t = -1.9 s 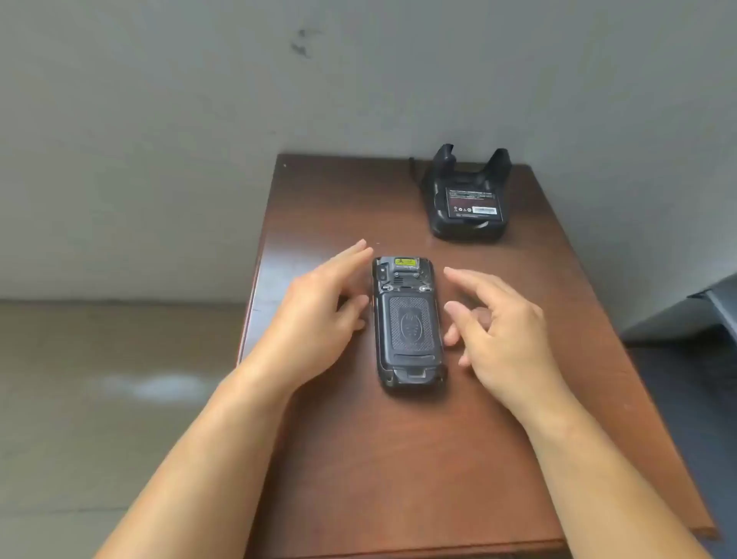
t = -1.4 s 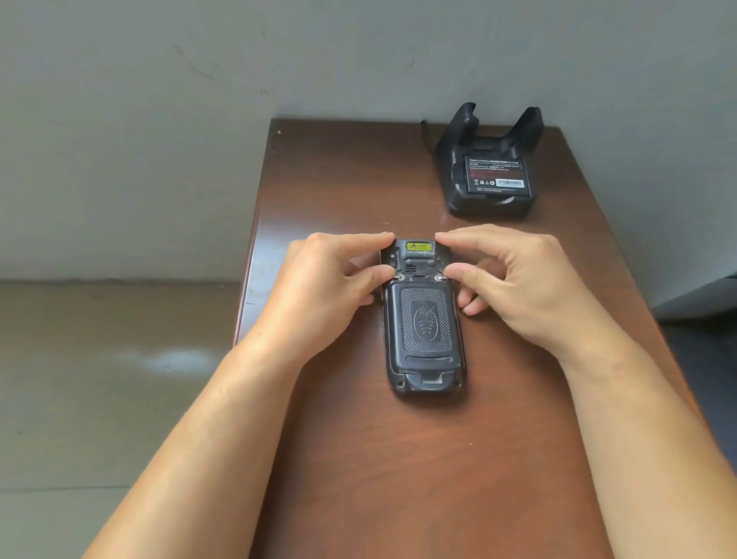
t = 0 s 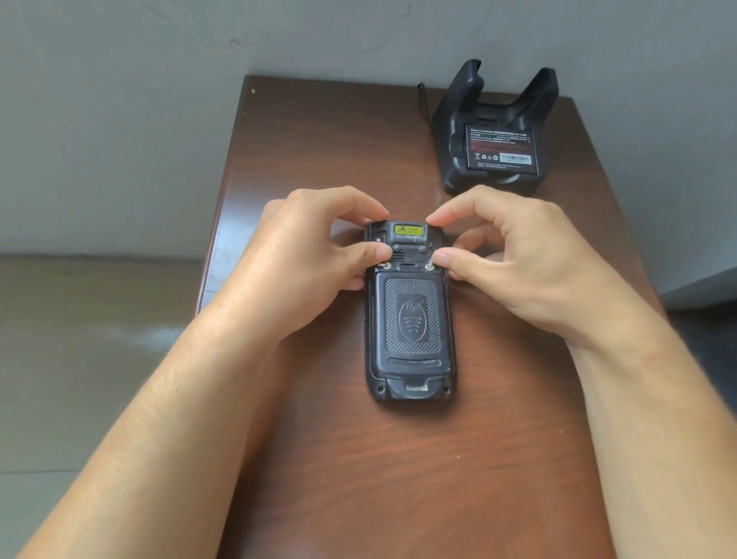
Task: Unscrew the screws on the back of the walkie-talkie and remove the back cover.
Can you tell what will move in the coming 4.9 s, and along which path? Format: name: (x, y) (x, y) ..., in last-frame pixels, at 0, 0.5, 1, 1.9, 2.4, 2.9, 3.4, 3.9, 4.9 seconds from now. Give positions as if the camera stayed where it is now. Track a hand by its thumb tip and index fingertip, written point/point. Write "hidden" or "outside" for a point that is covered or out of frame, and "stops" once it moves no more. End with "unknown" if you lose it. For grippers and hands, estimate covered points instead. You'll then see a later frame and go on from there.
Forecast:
black textured back cover: (412, 320) (412, 320) (412, 320) (412, 320) (412, 320) (412, 320) (411, 316) (419, 319) (434, 325)
left hand: (386, 244)/(392, 215) (370, 232)/(381, 218) (370, 233)/(382, 220) (369, 232)/(381, 218) (369, 231)/(380, 217) (373, 231)/(380, 215) (370, 231)/(377, 215) (388, 265)/(380, 261) (399, 315)/(414, 269)
right hand: (436, 254)/(431, 225) (368, 256)/(400, 225) (368, 251)/(393, 224) (372, 248)/(400, 229) (377, 245)/(400, 227) (412, 264)/(409, 263) (403, 275)/(413, 259) (421, 279)/(423, 257) (458, 309)/(476, 262)

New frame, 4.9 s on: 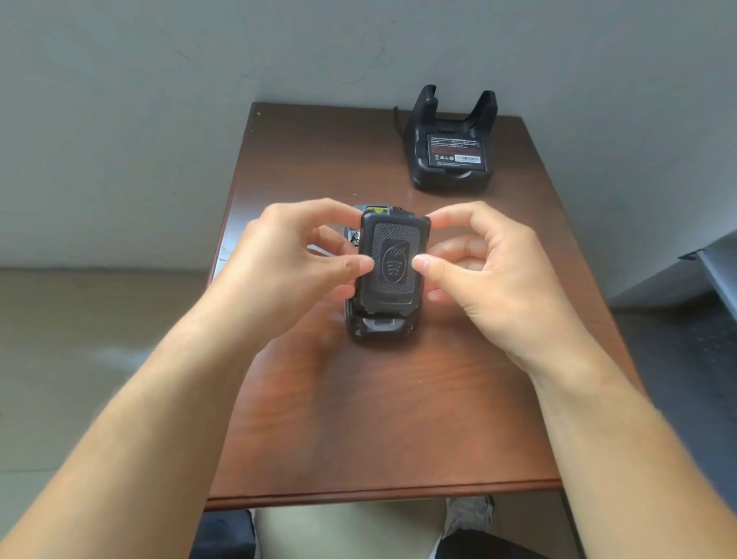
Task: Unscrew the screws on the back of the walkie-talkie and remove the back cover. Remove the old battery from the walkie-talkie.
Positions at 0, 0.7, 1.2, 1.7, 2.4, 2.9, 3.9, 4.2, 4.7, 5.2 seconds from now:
black textured back cover: (391, 263) (519, 304) (515, 316) (513, 321) (486, 350) stops
black battery with red and white label: hidden (377, 279) (377, 279) (377, 279) (377, 279) (379, 279) (379, 277) (379, 274) (380, 265) (380, 262)
left hand: (368, 263)/(377, 225) (494, 296)/(492, 285) (488, 308)/(458, 318) (486, 302)/(455, 314) (363, 299)/(355, 232) (362, 312)/(359, 241) (367, 311)/(353, 249) (363, 298)/(356, 247) (364, 279)/(354, 232) (370, 293)/(365, 237)
right hand: (415, 260)/(426, 223) (528, 293)/(531, 263) (523, 300)/(518, 278) (526, 292)/(523, 270) (395, 306)/(394, 246) (403, 306)/(399, 247) (413, 295)/(406, 262) (413, 288)/(405, 263) (406, 284)/(402, 251) (405, 270)/(397, 253)

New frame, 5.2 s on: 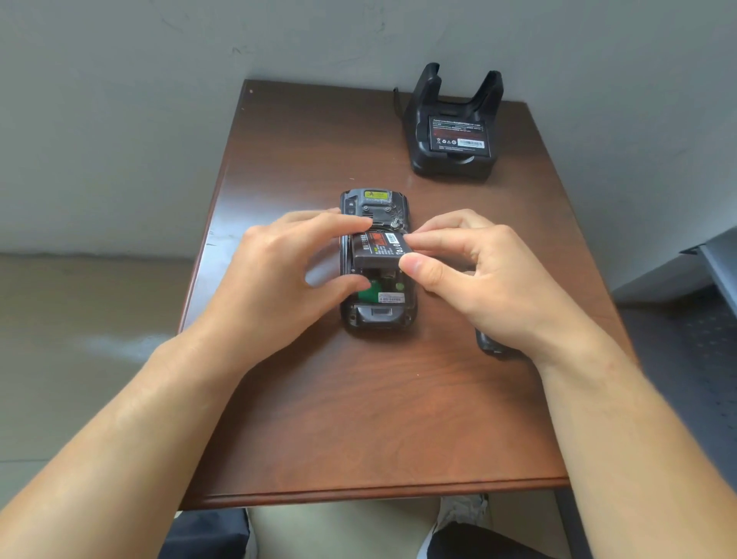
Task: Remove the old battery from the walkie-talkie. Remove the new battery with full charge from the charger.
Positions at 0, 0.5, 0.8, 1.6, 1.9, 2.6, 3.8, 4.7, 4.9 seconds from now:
black battery with red and white label: (380, 248) (383, 247) (381, 250) (392, 243) (443, 203) (487, 214) (481, 240) stops
left hand: (369, 282)/(364, 222) (347, 249)/(358, 234) (348, 248)/(358, 233) (386, 241)/(386, 192) (370, 278)/(375, 160) (463, 242)/(453, 195) (449, 162)/(449, 52) (440, 176)/(443, 58) (438, 178)/(442, 60)
right hand: (407, 257)/(397, 239) (402, 281)/(403, 219) (405, 254)/(397, 233) (448, 277)/(402, 203) (463, 249)/(465, 174) (498, 241)/(506, 187) (464, 141)/(476, 89) (456, 154)/(462, 125) (463, 152)/(468, 130)

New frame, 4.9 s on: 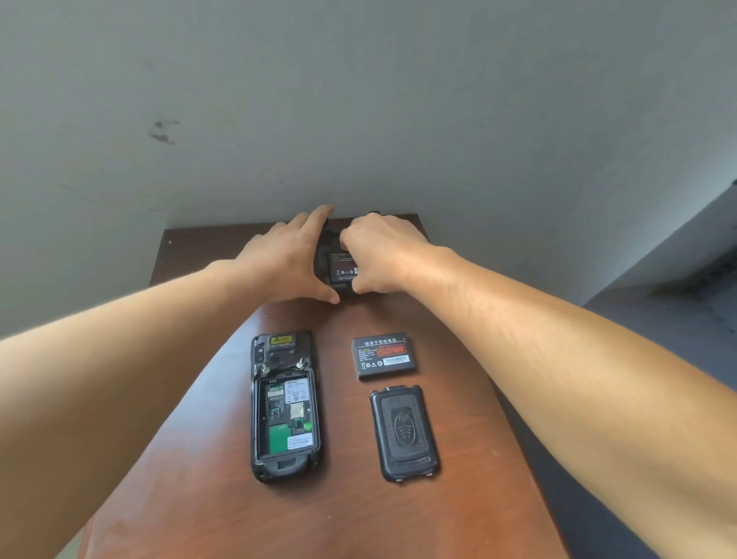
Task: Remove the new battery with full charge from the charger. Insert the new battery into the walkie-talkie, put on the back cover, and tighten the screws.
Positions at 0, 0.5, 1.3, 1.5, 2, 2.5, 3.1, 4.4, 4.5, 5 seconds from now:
black battery with red and white label: (346, 266) (354, 257) (298, 341) (265, 394) (260, 426) (285, 424) (288, 427) (291, 403) stops
left hand: (340, 306)/(330, 208) (340, 305)/(328, 208) (216, 322)/(246, 335) (221, 415)/(235, 361) (254, 469)/(223, 386) (277, 469)/(259, 402) (270, 459)/(259, 413) (281, 447)/(265, 401) (276, 446)/(268, 394) (267, 446)/(269, 394)
right hand: (357, 282)/(359, 263) (363, 277)/(353, 240) (327, 325)/(281, 315) (300, 376)/(241, 367) (271, 482)/(285, 348) (298, 462)/(294, 400) (296, 449)/(296, 413) (303, 432)/(290, 390) (304, 433)/(290, 392) (308, 427)/(295, 397)

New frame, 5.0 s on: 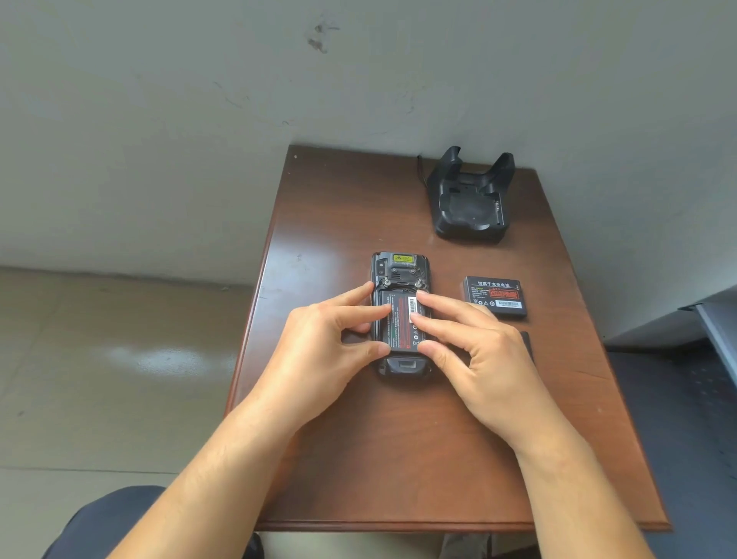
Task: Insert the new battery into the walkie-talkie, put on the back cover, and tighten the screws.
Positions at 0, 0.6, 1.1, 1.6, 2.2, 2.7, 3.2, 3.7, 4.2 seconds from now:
black textured back cover: (525, 346) (525, 346) (525, 346) (537, 374) (562, 379) (566, 381) (569, 369) (465, 323) (424, 319)
black battery with red and white label: (402, 323) (407, 325) (405, 324) (396, 318) (384, 312) (384, 312) (384, 312) (384, 312) hidden
left hand: (384, 351)/(391, 306) (389, 350)/(393, 311) (390, 349)/(397, 311) (479, 345)/(493, 311) (518, 420)/(495, 327) (516, 413)/(498, 327) (516, 406)/(509, 307) (421, 369)/(424, 277) (389, 310)/(394, 266)
right hand: (424, 343)/(414, 314) (455, 332)/(450, 294) (527, 386)/(519, 320) (514, 391)/(518, 324) (515, 384)/(522, 319) (523, 419)/(527, 318) (531, 408)/(532, 313) (452, 367)/(457, 266) (429, 328)/(435, 266)

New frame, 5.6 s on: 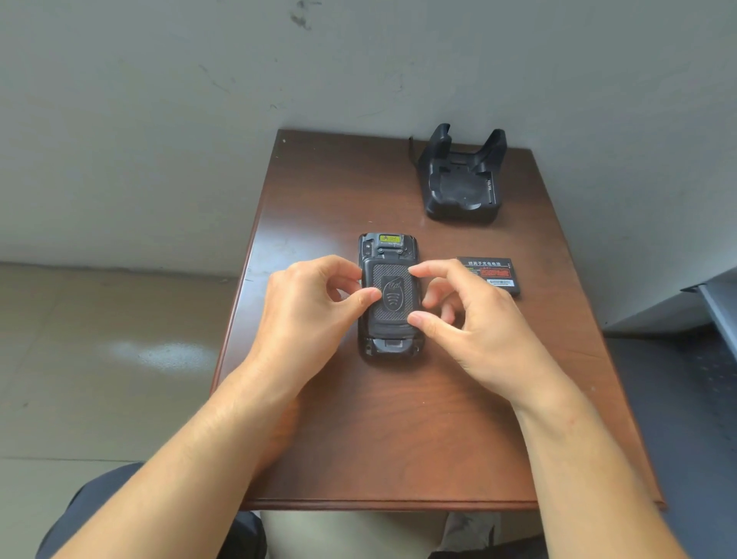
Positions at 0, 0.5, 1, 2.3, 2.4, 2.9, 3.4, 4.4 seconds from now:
left hand: (378, 289)/(365, 279) (378, 297)/(366, 279) (378, 297)/(373, 263) (378, 278)/(372, 257) (379, 278)/(373, 257) (374, 273)/(376, 261) (373, 270)/(370, 262) (369, 268)/(369, 265)
right hand: (411, 318)/(411, 276) (410, 319)/(412, 263) (410, 296)/(417, 250) (410, 275)/(410, 267) (410, 274)/(412, 267) (413, 274)/(414, 266) (414, 275)/(415, 267) (445, 275)/(451, 231)

